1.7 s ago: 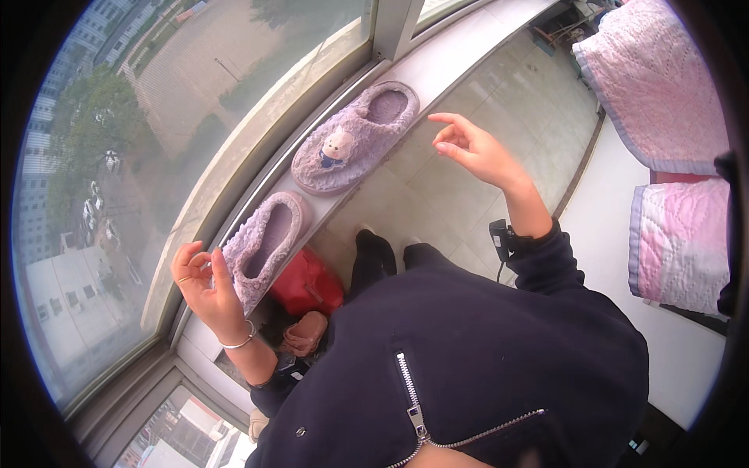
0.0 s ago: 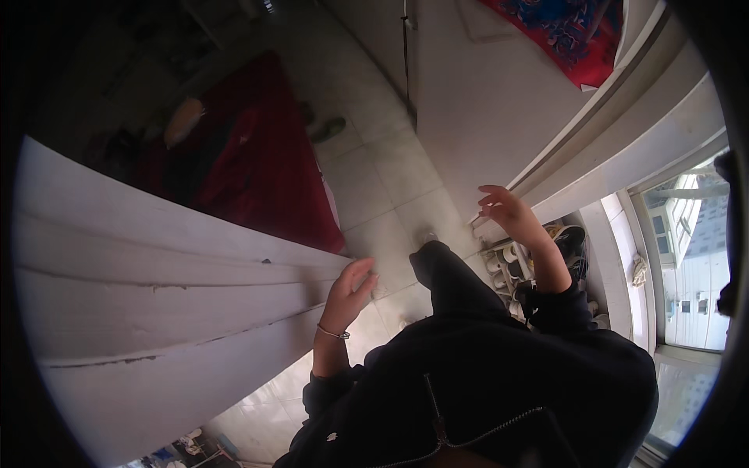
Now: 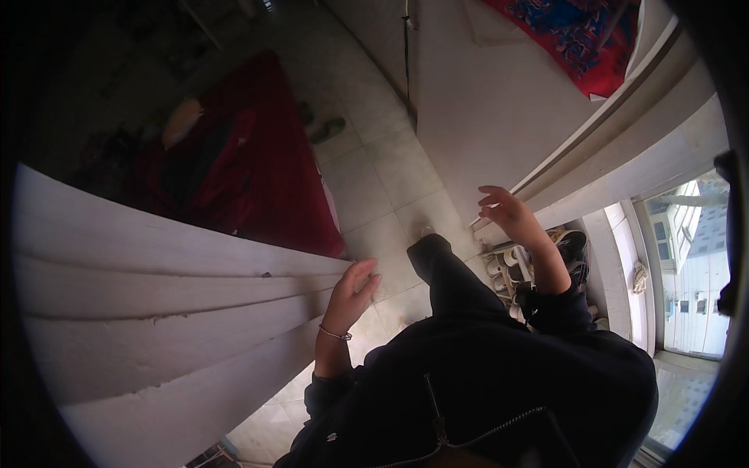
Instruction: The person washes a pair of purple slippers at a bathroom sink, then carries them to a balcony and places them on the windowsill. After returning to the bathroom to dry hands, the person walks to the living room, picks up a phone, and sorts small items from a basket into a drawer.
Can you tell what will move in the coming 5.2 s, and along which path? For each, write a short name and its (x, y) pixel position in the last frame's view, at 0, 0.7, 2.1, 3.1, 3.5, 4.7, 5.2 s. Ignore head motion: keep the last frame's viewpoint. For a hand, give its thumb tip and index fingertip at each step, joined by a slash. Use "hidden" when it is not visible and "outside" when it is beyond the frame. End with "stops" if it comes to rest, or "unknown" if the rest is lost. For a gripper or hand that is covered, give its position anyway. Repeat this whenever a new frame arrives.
left hand: (378, 279)/(373, 262) (256, 114)/(253, 119) (245, 4)/(246, 10) outside outside outside outside
right hand: (486, 211)/(482, 190) (395, 51)/(390, 45) outside outside outside outside outside

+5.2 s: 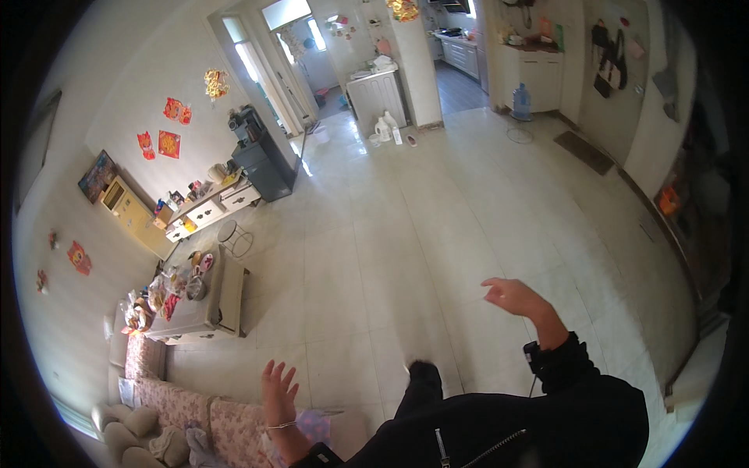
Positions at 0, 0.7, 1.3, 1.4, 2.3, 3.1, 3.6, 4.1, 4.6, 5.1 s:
left hand: (275, 369)/(270, 360) (274, 179)/(289, 184) (247, 154)/(254, 161) (250, 143)/(257, 150) (273, 103)/(280, 108) (301, 76)/(309, 79) (323, 64)/(329, 67) (351, 56)/(356, 60) (378, 58)/(382, 63) (389, 64)/(390, 67)
right hand: (487, 297)/(485, 285) (457, 186)/(462, 184) (374, 119)/(376, 120) (379, 116)/(382, 116) (346, 88)/(348, 87) (356, 79)/(359, 76) (373, 76)/(378, 71) (360, 66)/(366, 64) (384, 52)/(386, 56) (390, 66)/(389, 67)

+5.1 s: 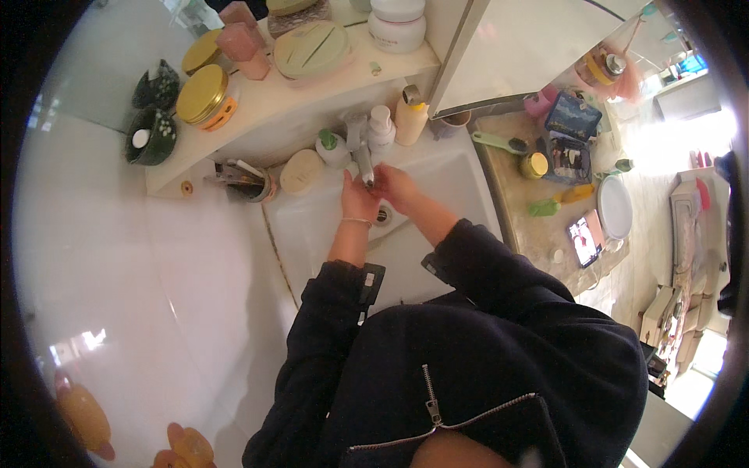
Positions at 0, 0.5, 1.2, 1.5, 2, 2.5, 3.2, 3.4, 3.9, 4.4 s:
white paper towel: (611, 245) (611, 245) (611, 245) (611, 245) (611, 245) (611, 245) (611, 245) (611, 245) (601, 233) (641, 262)
left hand: (344, 168)/(372, 163) (358, 185)/(366, 182) (365, 180)/(369, 182) (372, 180)/(373, 177) (322, 229)/(314, 223) (330, 281)/(304, 262) (353, 304)/(348, 277) (357, 298)/(352, 271) (395, 287)/(380, 265) (452, 277)/(441, 251)
right hand: (385, 159)/(372, 171) (353, 187)/(355, 190) (360, 201)/(360, 203) (370, 200)/(371, 191) (351, 182)/(333, 155) (396, 240)/(368, 216) (492, 266)/(491, 249) (562, 263)/(564, 252) (603, 229)/(608, 228) (631, 268)/(635, 261)

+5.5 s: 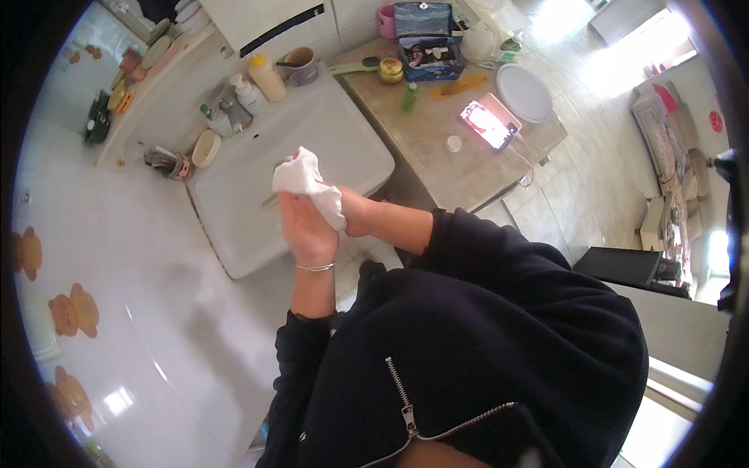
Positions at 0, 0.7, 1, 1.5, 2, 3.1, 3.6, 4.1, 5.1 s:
white paper towel: (308, 183) (337, 177) (311, 173) (322, 204) (348, 179) (344, 175) (336, 151) (441, 175) (462, 181)
left hand: (281, 197)/(293, 165) (322, 179)/(298, 147) (295, 169)/(323, 139) (297, 183)/(323, 157) (309, 167)/(318, 148) (340, 163)/(342, 172) (338, 168)/(344, 149) (269, 217)/(278, 205) (249, 250)/(255, 240)
right hand: (308, 181)/(294, 189) (320, 167)/(312, 160) (318, 188)/(307, 135) (347, 167)/(315, 121) (331, 163)/(301, 152) (332, 157)/(322, 162) (321, 156)/(316, 145) (449, 167)/(447, 166) (487, 133)/(501, 100)

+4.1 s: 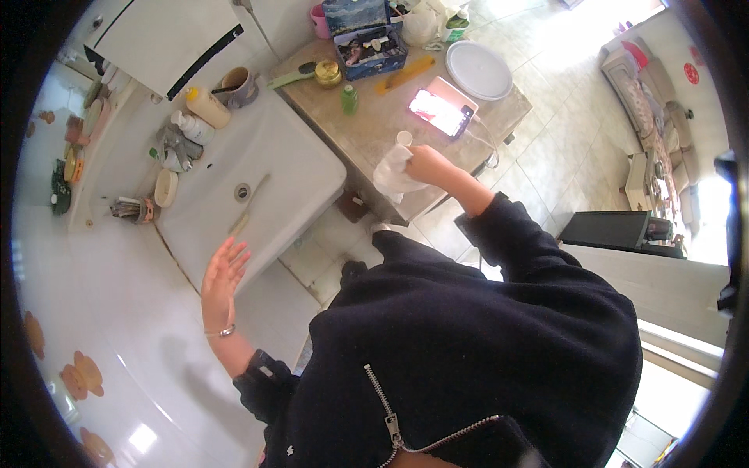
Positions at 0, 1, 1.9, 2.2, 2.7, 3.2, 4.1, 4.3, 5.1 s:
smartphone with lit screen: (438, 113) (440, 94) (496, 146) (542, 251) (537, 321) (572, 297) (626, 206) (638, 174) (645, 125)
pink power bank: (453, 96) (452, 85) (483, 150) (534, 248) (535, 316) (573, 292) (626, 199) (638, 169) (644, 121)
white paper towel: (397, 173) (422, 175) (422, 175) (422, 175) (422, 175) hidden hidden hidden hidden
white charging cable: (487, 146) hidden hidden hidden (513, 336) (555, 308) (619, 202) (633, 173) (641, 120)
left hand: (223, 257)/(233, 239) (214, 289)/(221, 275) (217, 252)/(228, 239) (271, 184)/(284, 181) (509, 156)/(504, 158) (604, 160)/(598, 163) (627, 87)/(622, 90) (629, 70)/(624, 72) (633, 47)/(630, 49)
right hand: (405, 164)/(404, 162) (444, 119)/(454, 81) (486, 169)/(507, 145) (513, 259)/(531, 249) (518, 314)/(519, 317) (554, 293)/(553, 300) (612, 205)/(609, 215) (626, 176)/(623, 183) (637, 129)/(633, 135)

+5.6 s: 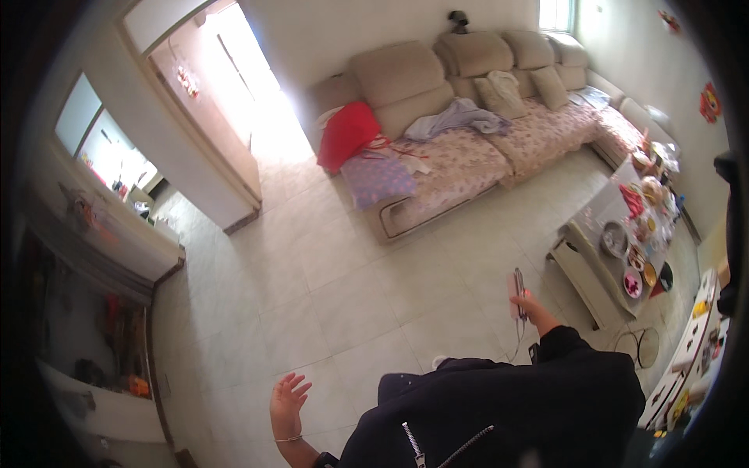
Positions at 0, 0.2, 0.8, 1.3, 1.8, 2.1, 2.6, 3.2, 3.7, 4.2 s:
smartphone with lit screen: (520, 292) (474, 241) (408, 192) (368, 181) (372, 171) stops
pink power bank: (513, 295) (465, 244) (399, 191) (363, 184) (370, 178) (370, 178) (370, 178) (370, 178) hidden hidden
white charging cable: (518, 337) (483, 283) (425, 233) hidden hidden hidden hidden hidden hidden hidden
left hand: (284, 381)/(292, 374) (256, 346)/(265, 343) (230, 246)/(237, 251) (240, 210)/(245, 218) (248, 202)/(253, 212) (249, 202)/(255, 211) (255, 210)/(263, 218) (357, 177)/(362, 180) (491, 155)/(491, 158) (513, 134)/(511, 141)
right hand: (511, 300)/(512, 295) (471, 254)/(474, 249) (408, 207)/(417, 204) (385, 202)/(382, 180) (386, 192)/(382, 172) (379, 190)/(383, 172) (432, 231)/(441, 231) (491, 335)/(493, 341) (543, 318)/(542, 323) (571, 271)/(569, 278)

